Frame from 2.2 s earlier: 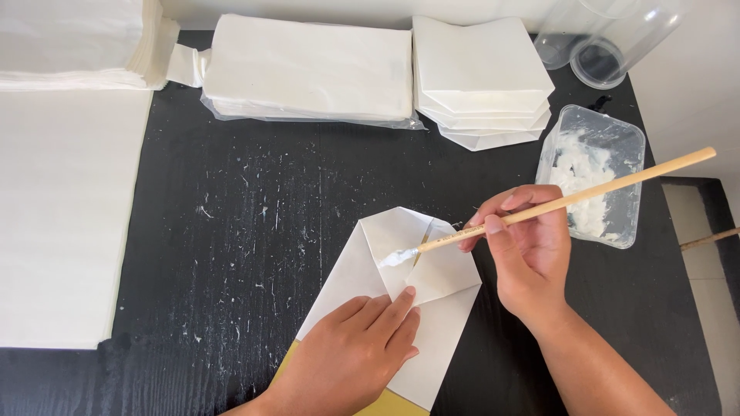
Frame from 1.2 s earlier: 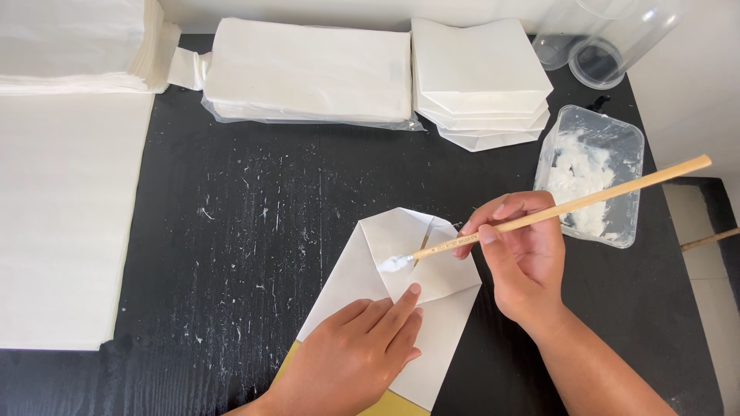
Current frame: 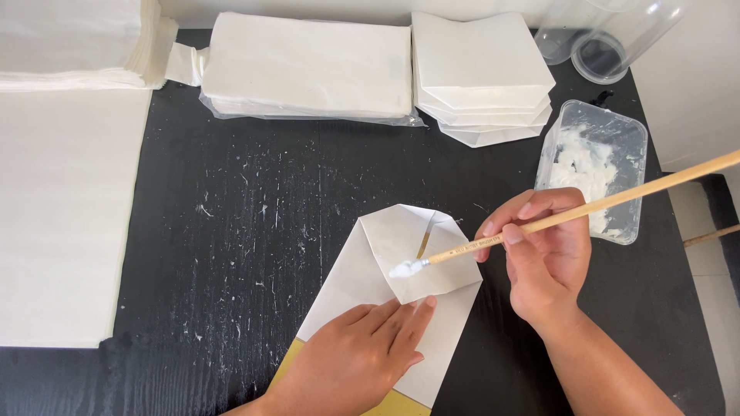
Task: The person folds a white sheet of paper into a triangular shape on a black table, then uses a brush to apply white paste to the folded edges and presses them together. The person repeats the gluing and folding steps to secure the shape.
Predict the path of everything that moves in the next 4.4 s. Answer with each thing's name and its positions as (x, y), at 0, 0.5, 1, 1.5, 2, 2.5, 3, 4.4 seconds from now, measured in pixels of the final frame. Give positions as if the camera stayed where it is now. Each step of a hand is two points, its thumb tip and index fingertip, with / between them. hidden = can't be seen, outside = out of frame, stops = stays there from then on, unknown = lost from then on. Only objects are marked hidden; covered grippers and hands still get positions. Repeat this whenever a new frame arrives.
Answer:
long wooden paste brush: (569, 215) (569, 218) (560, 196) (569, 211) (562, 208) (540, 195) (536, 195) (574, 182)
left hand: (419, 348)/(428, 303) (415, 352)/(416, 303) (414, 353)/(417, 303) (414, 354)/(418, 303) (414, 353)/(418, 302) (411, 355)/(418, 304) (411, 355)/(418, 304) (368, 307)/(362, 236)
right hand: (509, 225)/(525, 220) (504, 229)/(521, 224) (497, 215)/(516, 212) (496, 230)/(514, 224) (489, 231)/(509, 226) (484, 214)/(504, 206) (486, 213)/(502, 206) (548, 174)/(562, 175)

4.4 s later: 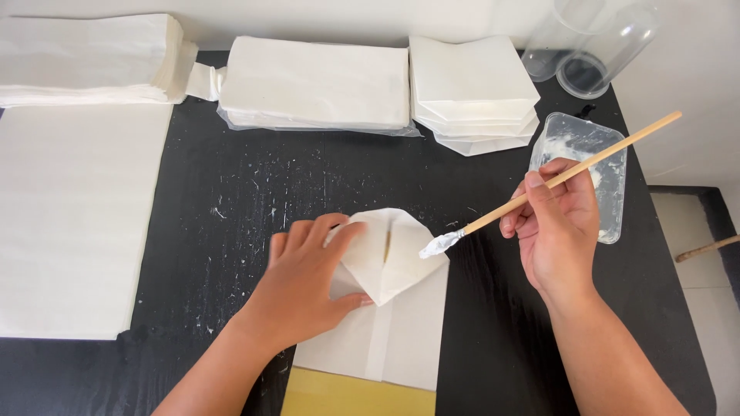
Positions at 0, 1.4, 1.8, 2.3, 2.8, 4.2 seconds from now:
long wooden paste brush: (553, 181) (470, 208) (472, 207) (497, 193) (522, 187) (666, 143)
folded white paper with yellow card insert: (377, 312) (374, 310) (375, 310) (375, 309) (375, 310) (378, 291)
left hand: (369, 300)/(364, 235) (365, 295)/(387, 262) (366, 296)/(387, 261) (370, 296)/(386, 263) (366, 295)/(384, 254) (362, 292)/(384, 252)
right hand: (530, 175)/(542, 176) (450, 212)/(458, 209) (450, 213)/(459, 210) (464, 206)/(476, 201) (481, 199)/(493, 196) (639, 139)/(662, 117)

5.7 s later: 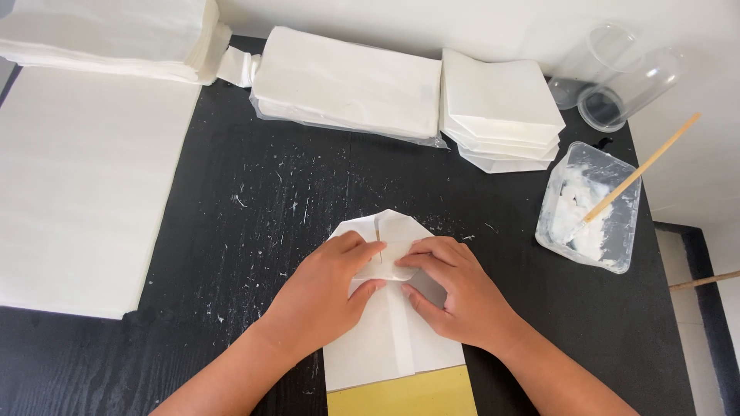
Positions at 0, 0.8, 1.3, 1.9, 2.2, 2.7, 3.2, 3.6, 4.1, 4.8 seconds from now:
left hand: (379, 282)/(384, 245) (381, 263)/(373, 241) (381, 261)/(380, 237) (373, 282)/(380, 245) (363, 276)/(376, 239) (362, 269)/(377, 245) (361, 283)/(364, 259) (356, 281)/(363, 266) (357, 280)/(367, 257) (348, 277)/(355, 275)
right hand: (405, 290)/(398, 267) (406, 277)/(401, 252) (404, 274)/(399, 247) (402, 269)/(391, 248) (401, 282)/(395, 244) (408, 271)/(402, 248) (398, 280)/(395, 244) (399, 282)/(395, 253) (398, 284)/(394, 247) (399, 274)/(394, 238)

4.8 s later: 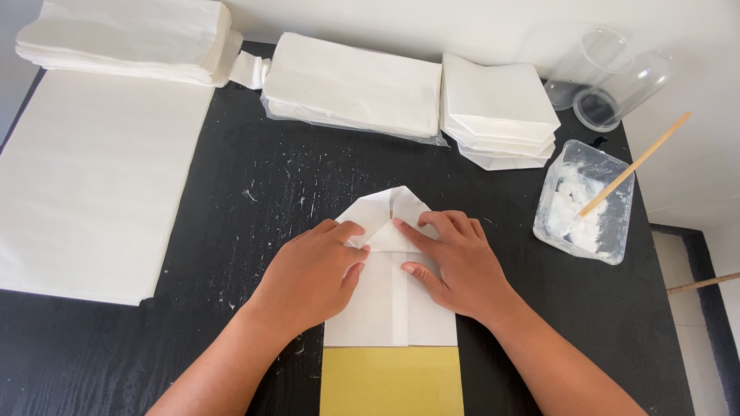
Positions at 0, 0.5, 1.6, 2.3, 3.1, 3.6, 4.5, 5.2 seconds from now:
long wooden paste brush: (628, 172) (628, 172) (628, 172) (638, 180) (645, 178) outside outside outside
left hand: (355, 265)/(362, 264) (356, 263)/(363, 263) (380, 268)/(386, 236) (381, 274)/(388, 229) (382, 282)/(389, 230) (383, 283)/(390, 231) (383, 284)/(389, 232) (377, 263)/(370, 221)
right hand: (403, 264)/(399, 231) (409, 272)/(402, 238) (414, 267)/(408, 231) (594, 193)/(588, 194) (663, 176)/(663, 171) (733, 183)/outside (727, 183)/outside outside

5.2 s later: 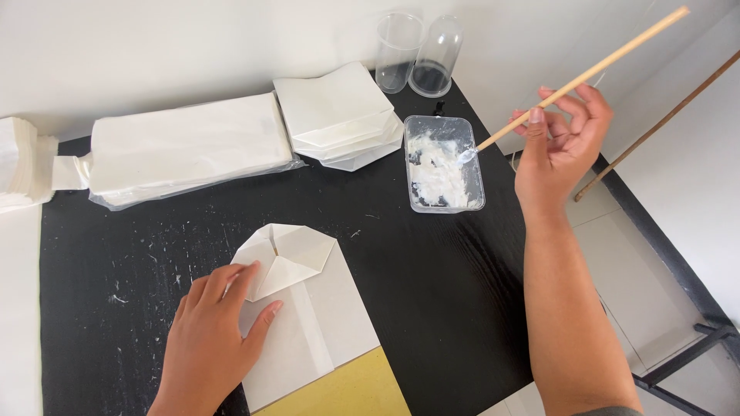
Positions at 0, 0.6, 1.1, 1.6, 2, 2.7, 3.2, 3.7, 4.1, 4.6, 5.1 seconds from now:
long wooden paste brush: (572, 84) (548, 89) (532, 92) (546, 110) (466, 148) (403, 214) (380, 237) (370, 240) (376, 240) (374, 245) (380, 238)
folded white paper with yellow card insert: (306, 324) (310, 329) (313, 330) (320, 352) (318, 360) (310, 347) stops
left hand: (273, 306)/(254, 268) (281, 312)/(259, 264) (285, 315)/(264, 269) (296, 356)/(272, 288) (324, 332)/(303, 290) (345, 329)/(315, 275) stops
right hand: (539, 109)/(576, 89) (519, 114)/(549, 92) (506, 119)/(534, 97) (542, 107)/(553, 101) (460, 146)/(469, 143) (378, 217)/(385, 202) (343, 247)/(348, 230) (334, 253)/(337, 235) (339, 252)/(342, 235) (335, 257)/(338, 238) (338, 248)/(345, 232)

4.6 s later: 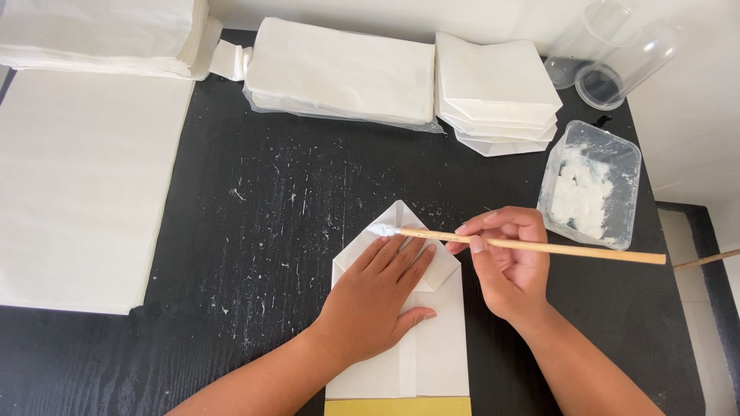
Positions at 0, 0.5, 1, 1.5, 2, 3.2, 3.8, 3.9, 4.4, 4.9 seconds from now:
long wooden paste brush: (518, 245) (528, 241) (543, 233) (555, 229) (525, 215) (550, 211) (512, 226) (509, 224) (556, 218) (548, 218)
right hand: (474, 242)/(487, 224) (483, 233)/(498, 221) (498, 223)/(516, 212) (511, 215)/(532, 209) (496, 209)/(511, 205) (524, 199)/(538, 198) (476, 223)/(493, 216) (473, 223)/(489, 216) (522, 207)/(540, 200) (512, 211)/(528, 202)

